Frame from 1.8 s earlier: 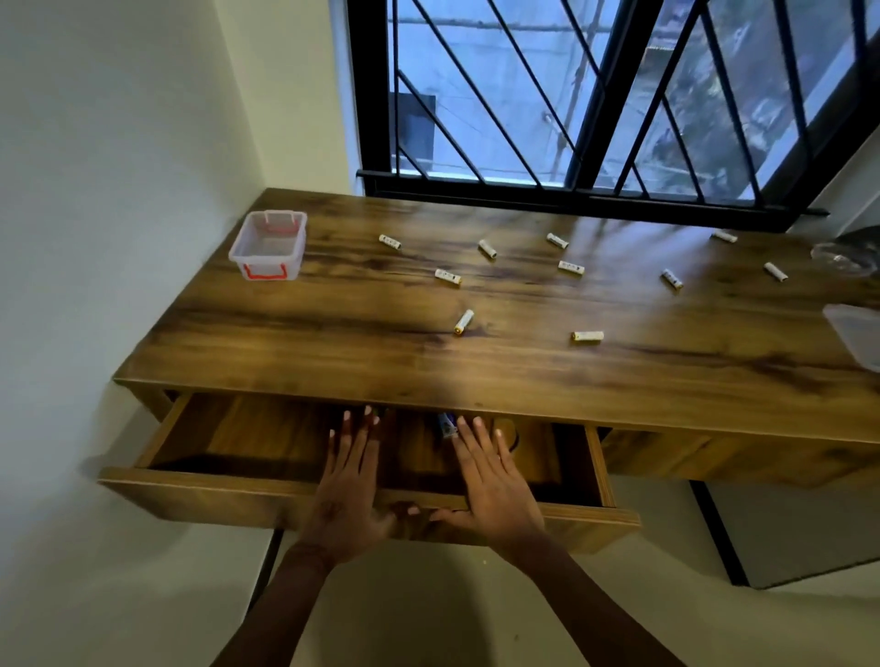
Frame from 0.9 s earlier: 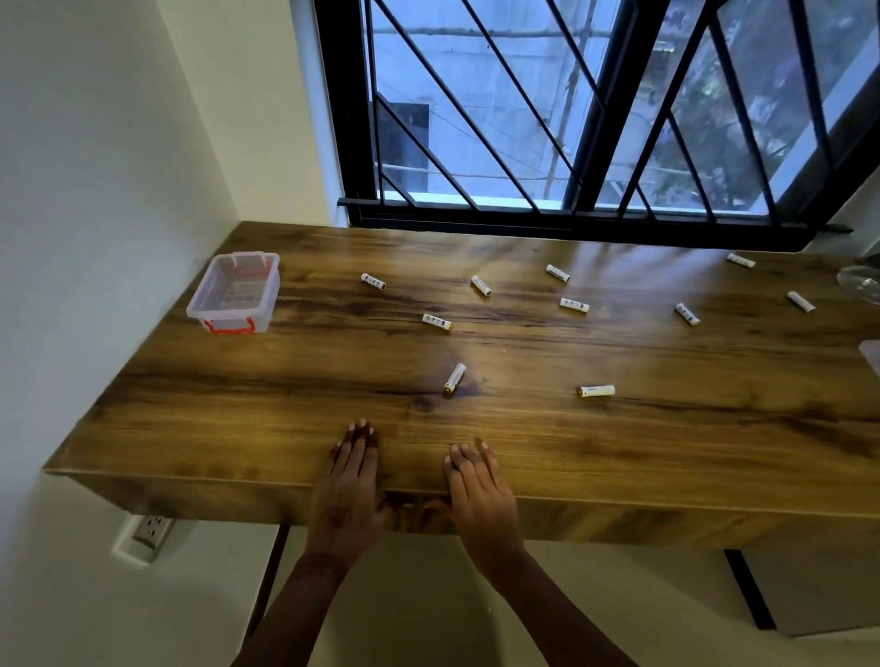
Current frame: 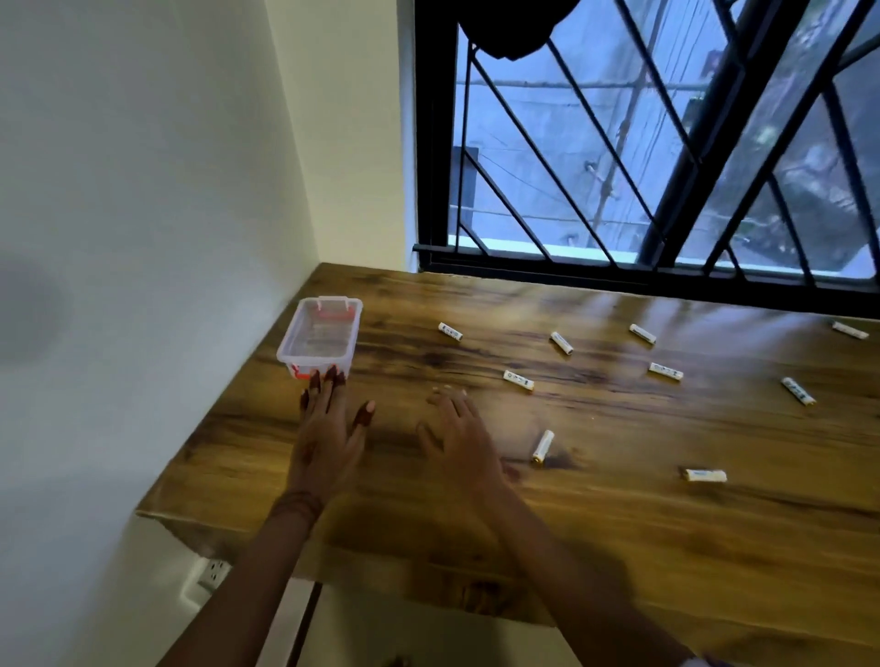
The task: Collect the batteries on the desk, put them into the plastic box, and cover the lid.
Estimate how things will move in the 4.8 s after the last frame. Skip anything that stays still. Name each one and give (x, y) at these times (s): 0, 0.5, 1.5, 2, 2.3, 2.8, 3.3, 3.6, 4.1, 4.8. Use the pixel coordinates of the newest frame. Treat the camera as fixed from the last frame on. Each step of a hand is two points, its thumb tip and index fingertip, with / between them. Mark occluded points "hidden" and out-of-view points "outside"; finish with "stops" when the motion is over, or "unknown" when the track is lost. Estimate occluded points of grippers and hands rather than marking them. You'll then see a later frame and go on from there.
clear plastic box with red latches: (320, 337) (322, 335) (598, 344) (759, 387) stops
white AA battery: (705, 476) (705, 476) (705, 476) (705, 476) (705, 476) (696, 476) (720, 404) (749, 393) (740, 401) (727, 413)
white AA battery: (543, 446) (543, 446) (543, 446) (543, 446) (543, 446) (543, 446) (551, 435) (559, 430) (694, 394) (724, 385)
left hand: (375, 401)/(337, 369) (276, 338)/(286, 342) (567, 344)/(581, 330) (742, 394)/(746, 374) (742, 401)/(736, 380) (640, 406)/(631, 394) (578, 439)/(543, 417) (572, 428)/(559, 422) (696, 376)/(690, 373) (607, 368)/(599, 358)
right hand: (416, 420)/(427, 408) (338, 341)/(343, 340) (631, 362)/(620, 358) (814, 404)/(793, 401) (806, 408)/(791, 405) (693, 473)/(680, 445) (721, 411)/(712, 397) (752, 394)/(744, 395) (737, 380)/(741, 393) (719, 384)/(727, 401)

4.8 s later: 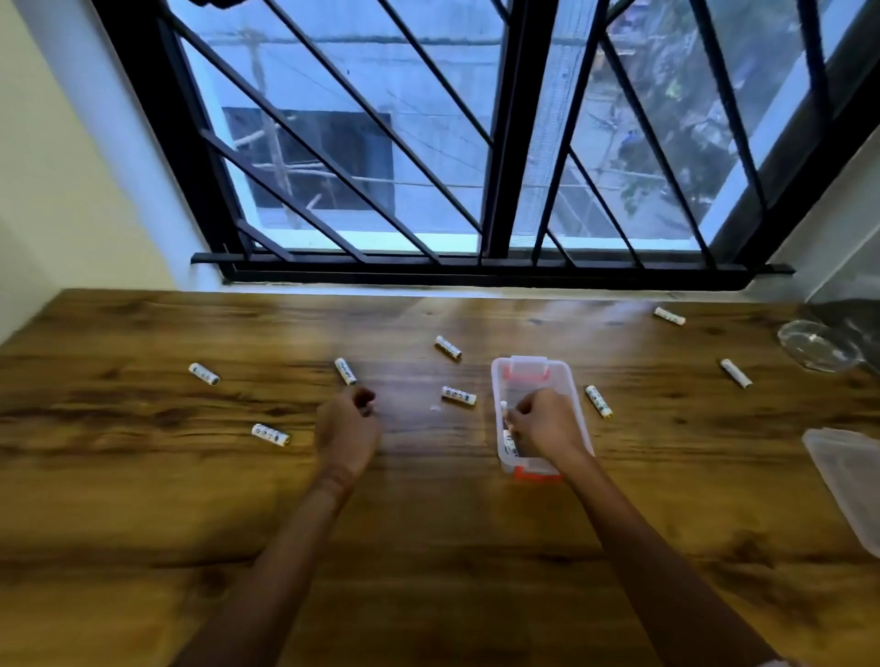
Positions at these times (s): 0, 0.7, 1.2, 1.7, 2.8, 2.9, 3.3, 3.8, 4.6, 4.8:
white AA battery: (506, 413) hidden hidden hidden hidden hidden hidden hidden (521, 444) (521, 444)
white AA battery: (270, 435) (276, 429) (196, 381) (209, 382) (426, 388) (449, 387) (537, 401) (537, 404) (521, 405) (521, 405)
white AA battery: (204, 373) (204, 373) (204, 373) (218, 376) (438, 385) (461, 385) (545, 399) (549, 407) (534, 405) (534, 405)
white AA battery: (458, 396) hidden hidden hidden (520, 405) stops
white AA battery: (345, 371) (345, 371) (340, 366) (333, 374) (509, 400) stops
white AA battery: (598, 400) (598, 400) (598, 400) (598, 400) (598, 400) (598, 400) (598, 400) (594, 394) (550, 398) (551, 400)
left hand: (373, 408)/(369, 394) (283, 430)/(271, 408) (197, 389)/(189, 352) (228, 380)/(199, 358) (443, 401)/(432, 352) (465, 404)/(457, 355) (545, 413)/(549, 372) (542, 395)/(548, 366) (446, 364)/(456, 343) (444, 349)/(456, 321)
right hand: (509, 408)/(513, 430) (453, 383)/(445, 378) (349, 364)/(341, 345) (338, 370)/(339, 360) (528, 391)/(528, 381) (545, 384)/(538, 371) (616, 389)/(618, 382) (598, 397)/(601, 399) (525, 418)/(530, 415) (542, 393)/(543, 390)

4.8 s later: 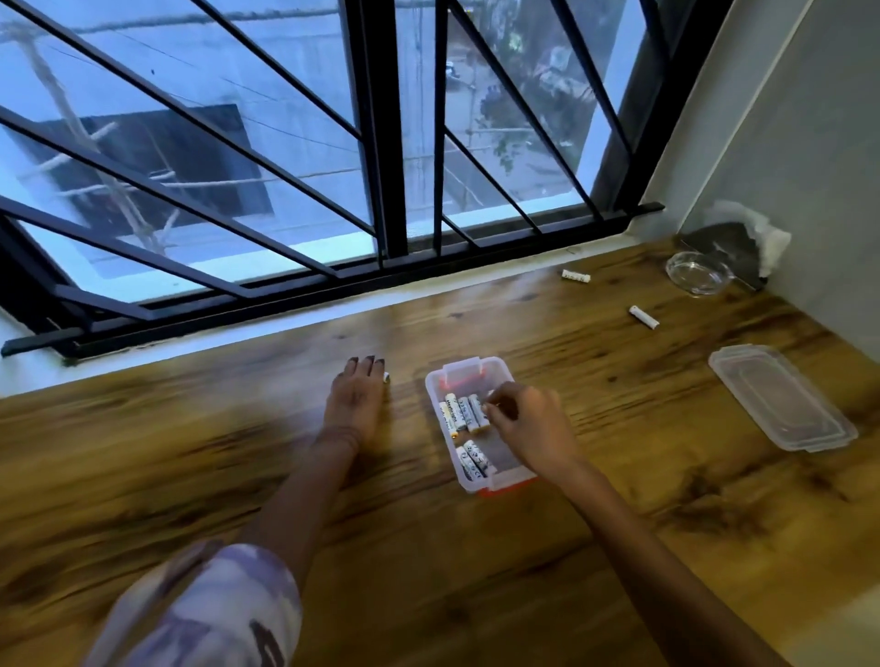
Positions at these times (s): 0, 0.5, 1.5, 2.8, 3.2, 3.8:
white AA battery: (385, 377) (398, 370) (504, 445) (517, 443) stops
white AA battery: (643, 316) (643, 316) (602, 298) (557, 330) (540, 371) (509, 447)
white AA battery: (576, 276) (576, 276) (576, 276) (547, 337) (527, 380) (491, 456)
left hand: (371, 379)/(374, 343) (404, 371)/(397, 360) (496, 418)/(481, 419) (445, 438)/(439, 405) (446, 425)/(427, 402) (450, 429)/(441, 403)
right hand: (486, 401)/(486, 396) (572, 357)/(571, 356) (603, 303)/(603, 292) (556, 337)/(551, 316) (498, 436)/(485, 428) (540, 393)/(534, 385)

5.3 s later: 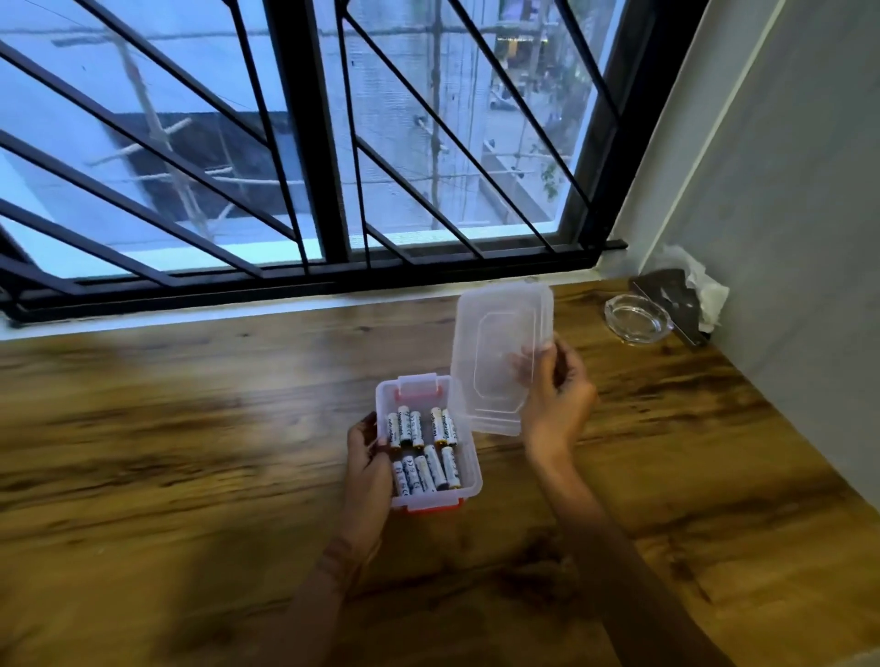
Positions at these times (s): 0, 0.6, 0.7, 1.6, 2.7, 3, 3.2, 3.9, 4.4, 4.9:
clear plastic box with red latches: (428, 444) (428, 447) (428, 448) (429, 454) (432, 451) (434, 449) (435, 451) (432, 448) (430, 453) (589, 434)
clear plastic lid: (500, 358) (428, 431) (427, 433) (427, 445) (430, 447) (433, 443) (434, 445) (430, 442) (428, 450) (593, 430)
left hand: (388, 440)/(389, 414) (391, 432)/(396, 415) (391, 433)/(393, 416) (406, 505)/(407, 456) (384, 433)/(360, 406) (392, 392)/(395, 406) (396, 392)/(404, 396) (398, 401)/(387, 384) (400, 473)/(411, 457) (581, 467)/(566, 441)
right hand: (546, 347)/(543, 330) (480, 407)/(468, 412) (479, 408)/(467, 415) (474, 505)/(466, 463) (477, 408)/(476, 396) (442, 369)/(438, 387) (437, 382)/(437, 383) (439, 382)/(451, 369) (463, 462)/(467, 443) (631, 447)/(630, 429)

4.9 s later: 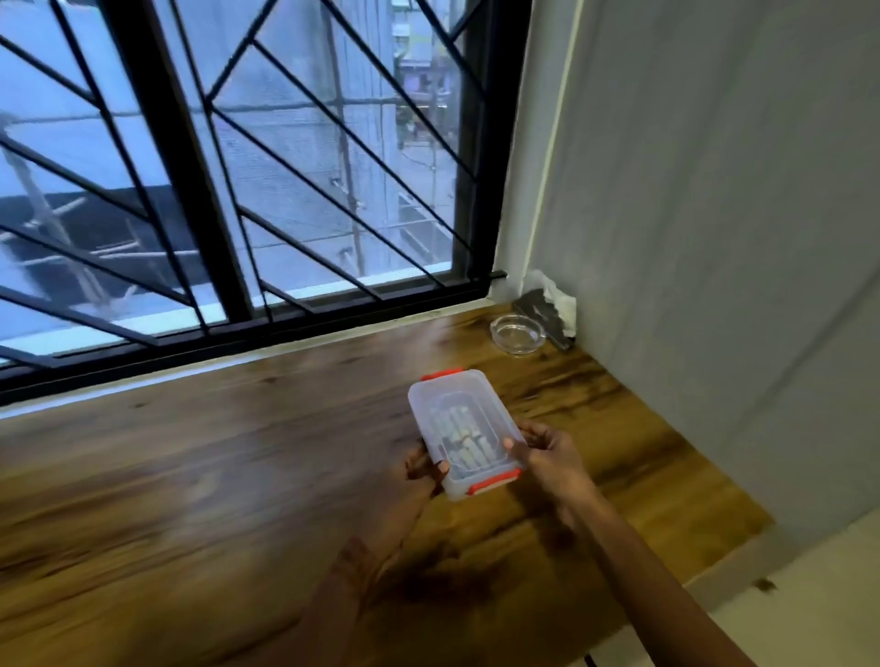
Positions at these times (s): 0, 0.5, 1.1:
clear plastic box with red latches: (466, 435) (589, 384) (604, 361)
clear plastic lid: (466, 429) (589, 379) (603, 357)
left hand: (457, 462)/(450, 445) (592, 410)/(580, 390) (601, 394)/(601, 369)
right hand: (502, 439)/(502, 424) (630, 386)/(617, 376) (598, 383)/(590, 358)

